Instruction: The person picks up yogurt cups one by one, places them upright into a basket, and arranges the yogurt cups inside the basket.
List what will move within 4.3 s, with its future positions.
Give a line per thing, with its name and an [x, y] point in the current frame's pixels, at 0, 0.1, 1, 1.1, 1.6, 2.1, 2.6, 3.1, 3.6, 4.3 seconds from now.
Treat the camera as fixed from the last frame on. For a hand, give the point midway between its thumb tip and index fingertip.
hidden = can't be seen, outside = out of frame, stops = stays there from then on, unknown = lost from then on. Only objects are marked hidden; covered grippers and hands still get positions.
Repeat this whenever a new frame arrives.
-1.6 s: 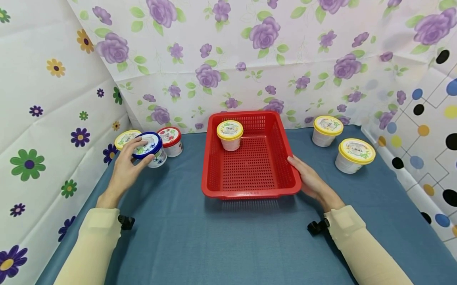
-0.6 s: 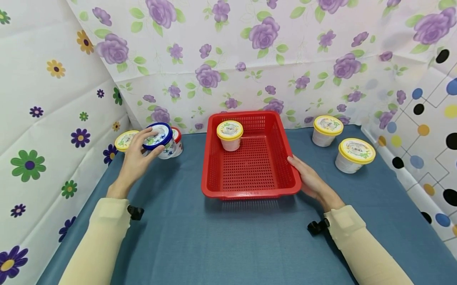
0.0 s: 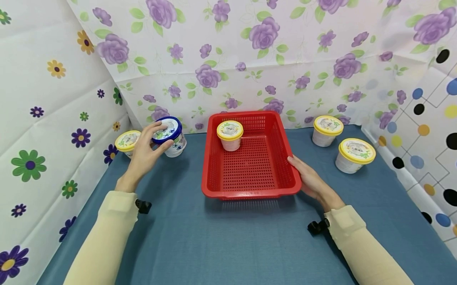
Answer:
yogurt cup with blue lid: [170, 135] [171, 135] [179, 130] [181, 130] [186, 127] [192, 122] [198, 119] [205, 117] [212, 112] [223, 103]
left hand: [169, 134] [170, 134] [180, 131] [181, 130] [186, 128] [192, 123] [197, 121] [203, 117] [212, 113] [222, 104]

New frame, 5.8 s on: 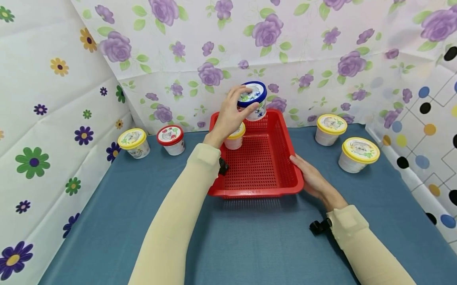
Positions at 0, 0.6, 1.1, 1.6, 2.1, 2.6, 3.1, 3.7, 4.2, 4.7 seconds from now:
yogurt cup with blue lid: [253, 99] [257, 102] [258, 106] [260, 110] [260, 114] [264, 118] [265, 122] [267, 125] stops
left hand: [252, 99] [257, 102] [258, 107] [260, 111] [260, 114] [263, 119] [264, 123] [267, 126] stops

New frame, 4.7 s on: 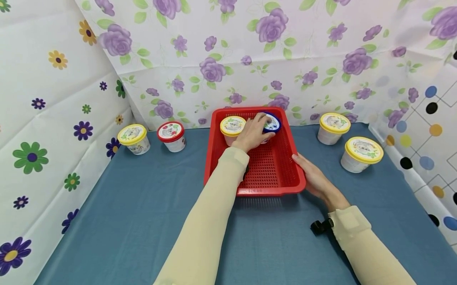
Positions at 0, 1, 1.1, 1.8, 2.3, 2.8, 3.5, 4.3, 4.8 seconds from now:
yogurt cup with blue lid: [270, 127] [268, 128] [267, 128] [265, 128] [265, 128] [264, 129] [265, 129] [264, 129] [261, 131]

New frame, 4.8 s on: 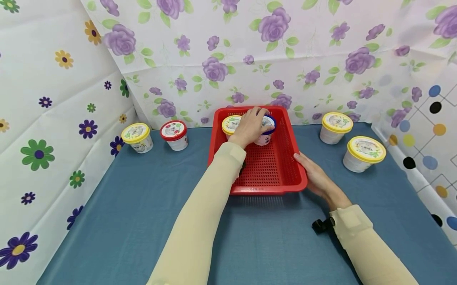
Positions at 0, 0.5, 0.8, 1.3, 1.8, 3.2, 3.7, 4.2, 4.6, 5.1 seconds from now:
left hand: [267, 121] [268, 113] [266, 109] [260, 102] [246, 97] [217, 107] [207, 114] [197, 118] [190, 119] [182, 120]

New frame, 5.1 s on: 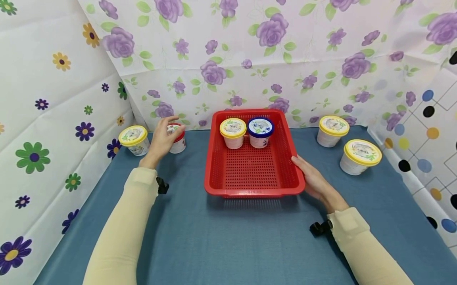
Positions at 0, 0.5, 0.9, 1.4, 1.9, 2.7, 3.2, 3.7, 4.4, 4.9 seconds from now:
yogurt cup with red lid: [176, 138] [176, 138] [174, 137] [174, 137] [174, 137] [175, 137] [174, 137] [174, 136] [174, 129] [175, 124]
left hand: [180, 122] [175, 126] [171, 130] [172, 132] [176, 135] [176, 136] [176, 136] [175, 135] [174, 128] [175, 122]

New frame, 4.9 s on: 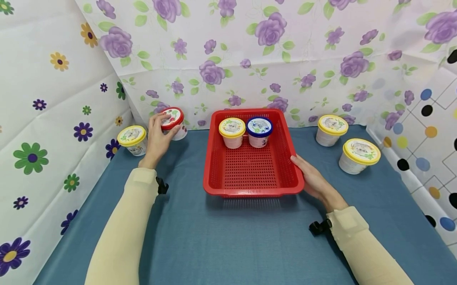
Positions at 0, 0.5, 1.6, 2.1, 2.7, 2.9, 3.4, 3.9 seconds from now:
yogurt cup with red lid: [174, 123] [179, 116] [191, 103] [199, 100] [212, 100] [215, 100] [219, 100] [227, 101]
left hand: [174, 122] [179, 116] [191, 104] [199, 102] [213, 102] [215, 102] [219, 102] [227, 102]

